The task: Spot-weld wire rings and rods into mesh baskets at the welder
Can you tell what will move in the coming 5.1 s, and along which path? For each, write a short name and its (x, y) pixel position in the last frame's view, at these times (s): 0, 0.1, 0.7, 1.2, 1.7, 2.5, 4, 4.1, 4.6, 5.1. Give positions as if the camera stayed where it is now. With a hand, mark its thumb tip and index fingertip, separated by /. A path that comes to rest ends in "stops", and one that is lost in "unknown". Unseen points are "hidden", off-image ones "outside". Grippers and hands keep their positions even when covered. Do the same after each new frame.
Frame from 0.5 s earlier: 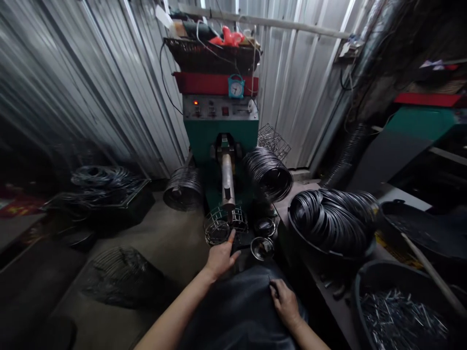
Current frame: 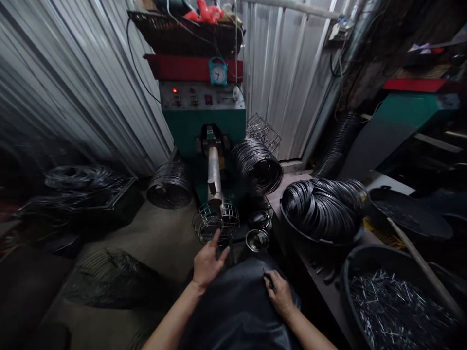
welded wire mesh basket: (216, 223) (216, 223) (213, 222) (216, 238) (221, 248) (222, 238) (217, 222) (215, 223) (220, 243) (222, 236)
handful of short metal rods: (269, 279) (270, 279) (232, 233) (256, 268) hidden hidden (261, 250) (268, 255) (233, 244) (229, 239)
left hand: (224, 246)/(215, 229) (213, 242)/(198, 227) (207, 235)/(190, 219) (208, 247)/(194, 226) (216, 258)/(215, 238) (213, 244)/(213, 225) (208, 235)/(192, 216) (206, 233)/(193, 217) (211, 252)/(207, 224) (218, 247)/(216, 227)
right hand: (268, 280)/(262, 275) (268, 279)/(263, 275) (227, 237)/(224, 237) (252, 275)/(250, 270) (229, 250)/(226, 245) (223, 244)/(219, 241) (262, 245)/(259, 244) (260, 254)/(258, 253) (231, 251)/(224, 251) (227, 241)/(222, 234)

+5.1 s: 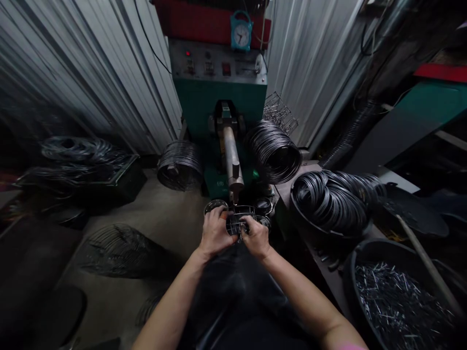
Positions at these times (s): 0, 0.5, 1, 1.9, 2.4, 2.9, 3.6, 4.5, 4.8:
welded wire mesh basket: (236, 223) (237, 226) (235, 227) (232, 216) (234, 215) (233, 210) (232, 209) (235, 229) (235, 225)
handful of short metal rods: (244, 227) (245, 230) (241, 235) hidden hidden (268, 259) (276, 269) hidden hidden
left hand: (233, 233)/(231, 214) (230, 233)/(229, 213) (227, 235)/(226, 215) (228, 217)/(226, 202) (230, 214)/(226, 200) (229, 208)/(224, 195) (227, 220)/(214, 195) (228, 237)/(229, 217) (228, 233)/(226, 214)
right hand: (242, 228)/(237, 221) (241, 230)/(234, 227) (240, 236)/(233, 234) (239, 218)/(232, 215) (240, 217)/(236, 211) (264, 245)/(264, 243) (270, 264)/(267, 263) (243, 232)/(238, 228) (239, 235)/(234, 229)

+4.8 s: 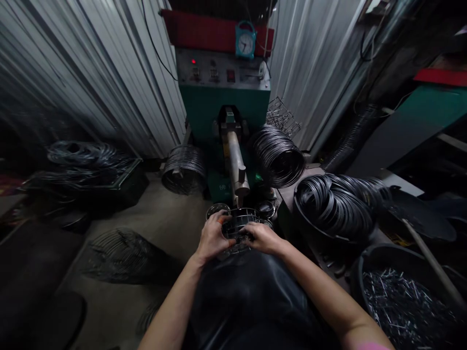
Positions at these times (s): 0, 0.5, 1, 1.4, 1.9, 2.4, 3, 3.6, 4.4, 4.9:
welded wire mesh basket: (239, 229) (238, 226) (237, 223) (238, 219) (236, 215) (231, 213) (240, 213) (235, 234) (240, 229) (242, 227)
handful of short metal rods: hidden hidden hidden (253, 225) (275, 248) (272, 264) (249, 237) (242, 233) hidden hidden
left hand: (232, 238)/(231, 218) (233, 231)/(232, 211) (232, 224)/(231, 206) (235, 219)/(230, 203) (234, 212)/(228, 197) (224, 225)/(206, 204) (230, 225)/(216, 207) (227, 240)/(226, 218) (231, 233)/(232, 214) (234, 230)/(233, 212)
right hand: (244, 240)/(238, 234) (244, 230)/(238, 227) (246, 223)/(238, 219) (247, 225)/(247, 214) (272, 242)/(271, 240) (269, 261)/(266, 260) (246, 241)/(242, 240) (234, 243)/(233, 242) (246, 235)/(237, 230) (247, 231)/(238, 228)

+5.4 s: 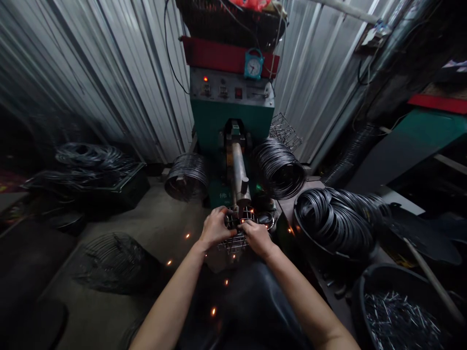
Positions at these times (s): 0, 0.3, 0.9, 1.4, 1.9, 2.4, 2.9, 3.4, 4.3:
welded wire mesh basket: (238, 230) (239, 226) (233, 221) (234, 222) (241, 237) (239, 238) (234, 238) (204, 296) (118, 343)
handful of short metal rods: hidden (258, 236) (272, 274) (275, 262) hidden hidden hidden hidden hidden
round wire grid frame: hidden hidden hidden hidden hidden hidden hidden (234, 236) (209, 239)
left hand: (233, 231)/(232, 217) (233, 226)/(231, 212) (227, 222)/(219, 202) (233, 224)/(226, 196) (232, 243)/(230, 212) (232, 218)/(228, 217) (216, 211)/(217, 209) (183, 281)/(193, 281) (110, 345)/(106, 345)
right hand: (244, 232)/(237, 230) (250, 236)/(250, 229) (274, 264)/(271, 261) (273, 250)/(268, 252) (271, 270)/(267, 269) (257, 224)/(254, 222) (244, 206)/(248, 212) (242, 220)/(245, 224) (220, 237)/(225, 237)

